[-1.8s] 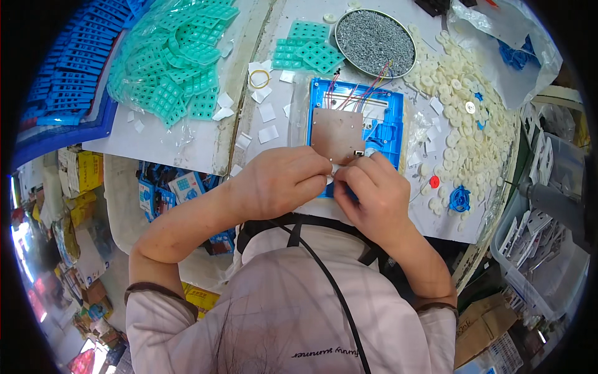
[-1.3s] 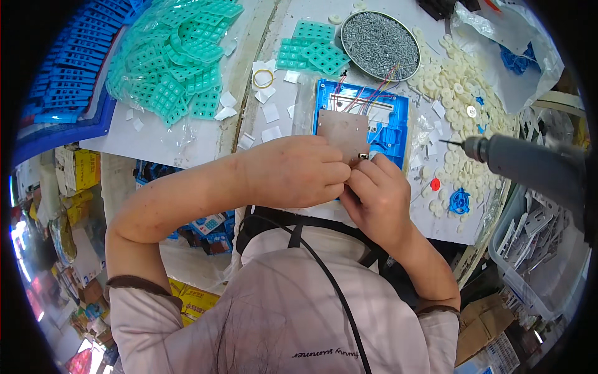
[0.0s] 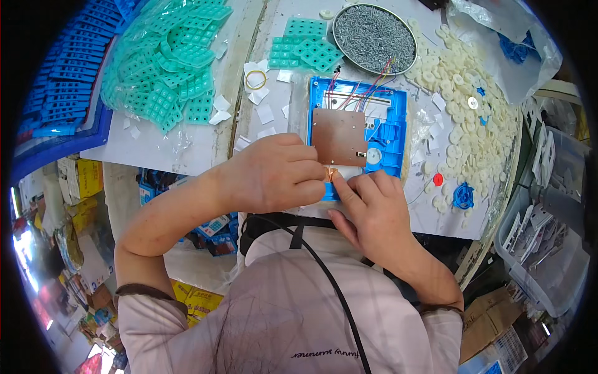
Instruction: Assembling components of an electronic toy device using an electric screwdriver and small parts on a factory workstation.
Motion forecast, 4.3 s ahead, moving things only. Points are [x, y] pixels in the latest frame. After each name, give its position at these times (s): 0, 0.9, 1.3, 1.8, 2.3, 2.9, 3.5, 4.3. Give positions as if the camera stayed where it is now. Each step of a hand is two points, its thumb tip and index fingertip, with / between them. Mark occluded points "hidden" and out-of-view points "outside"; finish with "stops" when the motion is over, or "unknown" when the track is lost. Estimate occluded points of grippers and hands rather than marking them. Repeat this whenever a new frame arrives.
left hand: [302, 194]/[303, 188] [308, 210]/[309, 206] [330, 211]/[338, 189] [310, 221]/[328, 178] [303, 213]/[323, 178] [301, 203]/[325, 177] [351, 228]/[374, 201] [359, 219]/[372, 197]
right hand: [338, 213]/[337, 177] [352, 219]/[347, 187] [359, 201]/[362, 186] [375, 195]/[380, 190] [384, 197]/[391, 188] [379, 205]/[388, 200] [384, 202]/[385, 194] [387, 169]/[392, 164]

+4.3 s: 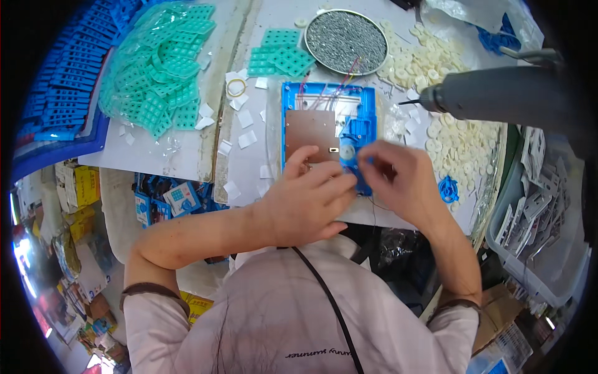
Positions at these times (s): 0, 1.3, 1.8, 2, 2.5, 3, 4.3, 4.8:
blue toy housing with circuit board and wires: [328, 139] [327, 138] [328, 139] [328, 138] [329, 139] [329, 167] [326, 136] [326, 137]
left hand: [338, 215]/[349, 192] [317, 107]/[312, 101] [316, 108]/[314, 103] [316, 107]/[312, 102] [310, 99]/[308, 96] [343, 133]/[343, 128] [332, 107]/[336, 104] [330, 118]/[331, 115]
right hand: [362, 164]/[367, 159] [369, 129]/[346, 109] [363, 126]/[361, 120] [367, 162]/[364, 156] [331, 113]/[339, 113] [350, 176]/[332, 158] [347, 141]/[349, 134] [349, 143]/[351, 133]

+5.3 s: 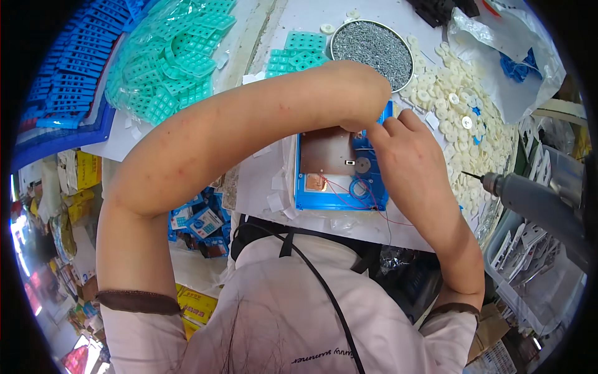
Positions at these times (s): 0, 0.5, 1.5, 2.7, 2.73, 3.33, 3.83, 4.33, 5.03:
left hand: [352, 123]/[351, 112] [354, 124]/[353, 114] [348, 131]/[346, 127] [327, 111]/[329, 100] [328, 112]/[329, 102] [316, 126]/[318, 118] [309, 126]/[307, 121] [313, 137]/[314, 132] [309, 130]/[309, 123]
right hand: [381, 150]/[377, 141] [369, 139]/[372, 134] [368, 168]/[359, 144] [362, 168]/[367, 138] [361, 162]/[368, 134] [348, 151]/[338, 121] [349, 154]/[335, 105] [390, 20]/outside [455, 18]/[476, 12]

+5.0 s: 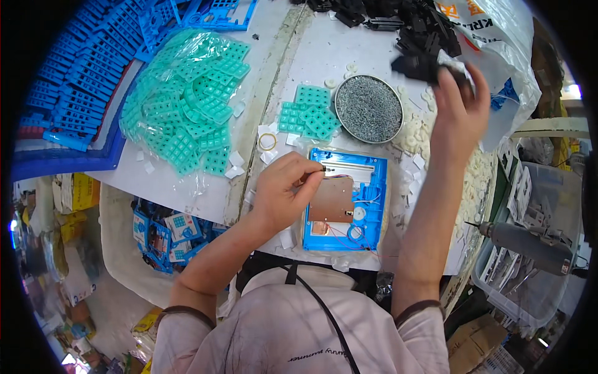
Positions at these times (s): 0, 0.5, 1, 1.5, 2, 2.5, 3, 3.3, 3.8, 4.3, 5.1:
black plastic motor module: [425, 68] [341, 211] [332, 218] [329, 214] [340, 200] [341, 194] [343, 199] [344, 198] [352, 199] [345, 198] [347, 195]
left hand: [318, 177]/[318, 171] [315, 164]/[316, 160] [318, 173]/[320, 168] [321, 171]/[321, 167] [320, 176]/[321, 171] [326, 183]/[328, 178] [324, 192]/[326, 186] [328, 191]/[325, 184] [328, 205]/[327, 193] [326, 216]/[328, 197] [333, 194]/[329, 186]
right hand: [444, 74]/[461, 63] [340, 205]/[335, 181] [359, 208]/[360, 190] [325, 248]/[330, 213] [359, 187]/[358, 174] [343, 209]/[347, 170] [354, 211]/[359, 186] [353, 209]/[359, 186] [354, 208]/[349, 188] [361, 217]/[350, 193] [358, 216]/[351, 192]

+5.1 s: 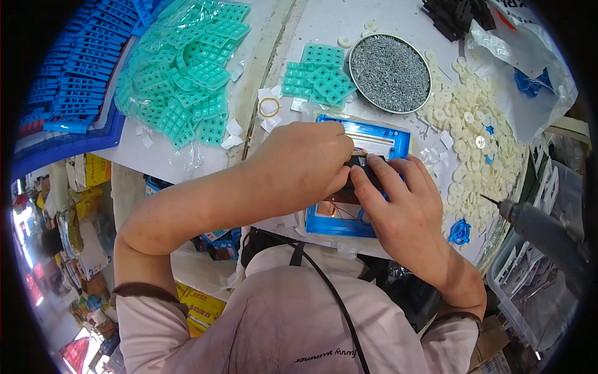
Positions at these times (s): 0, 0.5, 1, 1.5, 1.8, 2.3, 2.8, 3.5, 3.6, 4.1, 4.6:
black plastic motor module: [354, 175] [350, 178] [350, 178] [350, 178] [350, 178] [350, 178] [345, 177] [340, 179] [339, 180] [342, 184] [349, 179]
gray electric screwdriver: [548, 238] [548, 238] [550, 184] [490, 295] [486, 290] [485, 285] [459, 259] [428, 263] [421, 273] [420, 256] [558, 209]
left hand: [340, 170]/[336, 160] [383, 85]/[378, 81] [388, 69]/[378, 66] [347, 207]/[362, 197] [346, 210]/[359, 201] [343, 211]/[349, 189] [328, 201]/[334, 166] [332, 205]/[337, 170] stops
right hand: [369, 198]/[362, 169] [409, 233]/[429, 200] [556, 200]/[558, 116] outside/[494, 319] outside/[472, 314] [450, 365]/[483, 298] [429, 303]/[447, 231] [352, 282]/[377, 238] [341, 282]/[366, 248] [328, 257]/[354, 212] unknown

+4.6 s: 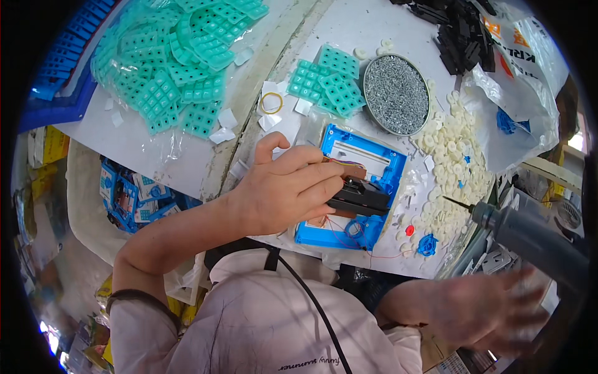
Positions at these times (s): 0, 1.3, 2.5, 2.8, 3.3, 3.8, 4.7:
black plastic motor module: [354, 195] [369, 166] [372, 156] [372, 156] [372, 156] [372, 156] [384, 159]
gray electric screwdriver: [534, 243] [534, 243] [542, 254] [541, 256] [546, 261] [538, 284] [499, 185]
left hand: [320, 211]/[334, 184] [332, 192]/[352, 153] [374, 173]/[378, 157] [389, 95]/[385, 89] [395, 164]/[397, 160] [376, 212]/[385, 207] [363, 173]/[374, 162]
right hand: [491, 314]/[548, 302] [372, 182]/[379, 156] [523, 271]/[554, 207] [517, 278]/[533, 198] [510, 262]/[529, 210] [498, 300]/[517, 259] [440, 145]/[453, 146]

